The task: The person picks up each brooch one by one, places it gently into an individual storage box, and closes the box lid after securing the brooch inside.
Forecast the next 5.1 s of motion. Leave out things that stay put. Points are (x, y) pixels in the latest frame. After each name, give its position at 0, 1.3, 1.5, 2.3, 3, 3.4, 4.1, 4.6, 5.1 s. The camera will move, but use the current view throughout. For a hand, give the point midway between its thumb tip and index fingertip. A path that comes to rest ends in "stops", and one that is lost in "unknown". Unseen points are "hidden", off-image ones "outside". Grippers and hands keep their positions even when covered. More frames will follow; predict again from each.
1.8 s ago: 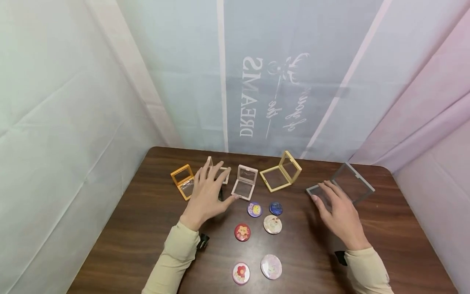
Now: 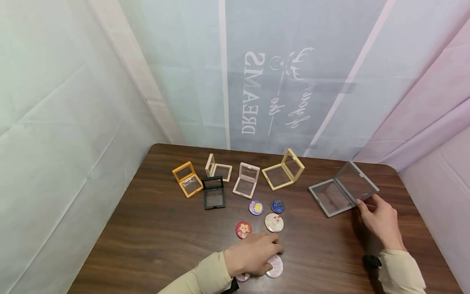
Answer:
large gray hinged display box: (342, 190) (342, 202) (341, 204) (329, 212) (327, 220) stops
large pastel pink round brooch: (273, 265) (275, 269) (276, 269) (291, 249) (305, 233) (312, 225) stops
left hand: (279, 266) (281, 265) (282, 264) (293, 245) (306, 230) (313, 222) (317, 219) (316, 220) (313, 220)
right hand: (366, 202) (365, 209) (364, 212) (352, 216) (347, 222) (348, 222) (361, 214) stops

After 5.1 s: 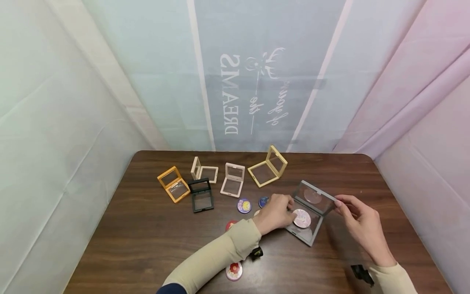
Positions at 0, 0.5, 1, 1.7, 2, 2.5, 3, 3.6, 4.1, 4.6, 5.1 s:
large gray hinged display box: (310, 212) (309, 213) (309, 217) (307, 221) (307, 220) (307, 220) (307, 220) (311, 219) stops
large pastel pink round brooch: (301, 218) (302, 218) (305, 218) (305, 220) (306, 219) (306, 218) (306, 219) (311, 218) stops
left hand: (299, 213) (288, 227) (291, 228) (292, 228) (292, 227) (292, 228) (294, 226) (297, 231) stops
right hand: (342, 202) (341, 204) (339, 211) (335, 225) (333, 229) (328, 239) (323, 246) (328, 244) stops

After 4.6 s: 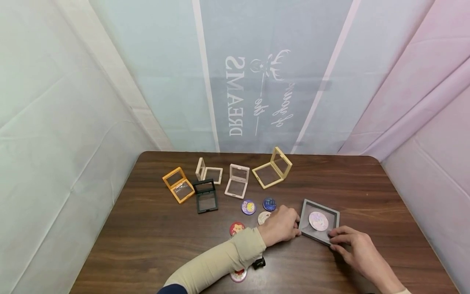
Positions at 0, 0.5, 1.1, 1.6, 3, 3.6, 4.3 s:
yellow hinged display box: (272, 169) (272, 169) (272, 169) (272, 169) (272, 169) (273, 172) (280, 176)
left hand: (304, 234) (302, 234) (287, 222) (273, 218) (270, 220) (271, 216) (272, 212)
right hand: (336, 247) (335, 248) (331, 224) (312, 199) (290, 164) (293, 163) (302, 168)

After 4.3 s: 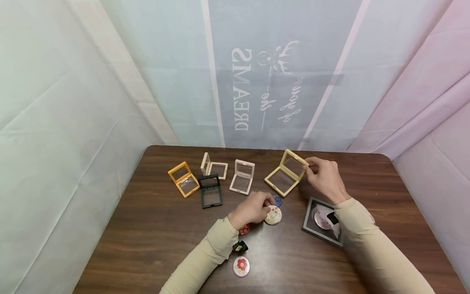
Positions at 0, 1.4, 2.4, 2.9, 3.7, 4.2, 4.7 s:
yellow hinged display box: (286, 173) (301, 183) (302, 184) (301, 184) (302, 186) (300, 185) (298, 187)
cream patterned round brooch: (272, 215) (291, 190) stops
left hand: (276, 210) (293, 187) (295, 185) (294, 186) (293, 186) (290, 196) (291, 196)
right hand: (309, 166) (323, 175) (323, 174) (323, 174) (322, 176) (323, 174) (320, 180)

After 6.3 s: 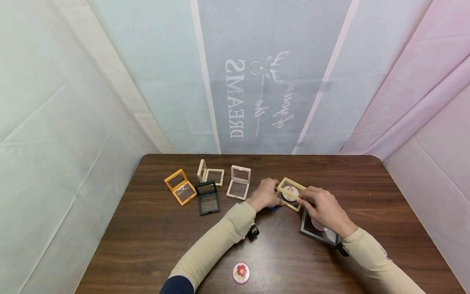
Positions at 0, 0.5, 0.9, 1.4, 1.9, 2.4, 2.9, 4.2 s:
left hand: (287, 197) (286, 197) (287, 197) (286, 197) (287, 195) (287, 194) (287, 195) (275, 210)
right hand: (303, 202) (302, 208) (302, 209) (302, 210) (301, 209) (301, 209) (301, 210) (277, 188)

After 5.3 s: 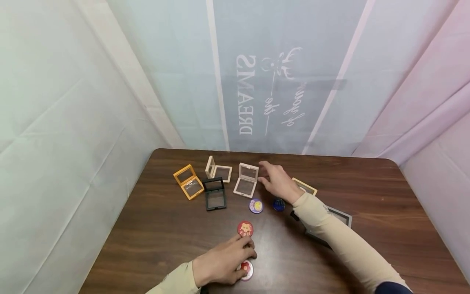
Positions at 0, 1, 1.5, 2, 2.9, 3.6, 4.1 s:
pale pink hinged display box: (246, 180) (246, 180) (251, 179) (260, 179) (268, 181) stops
white brooch with red flower: (245, 270) (245, 269) (244, 265) (251, 255) (261, 205) (265, 188) (267, 185)
left hand: (255, 270) (251, 272) (251, 262) (255, 252) (263, 202) (267, 184) (268, 182)
right hand: (261, 171) (258, 171) (262, 169) (273, 169) (280, 171) stops

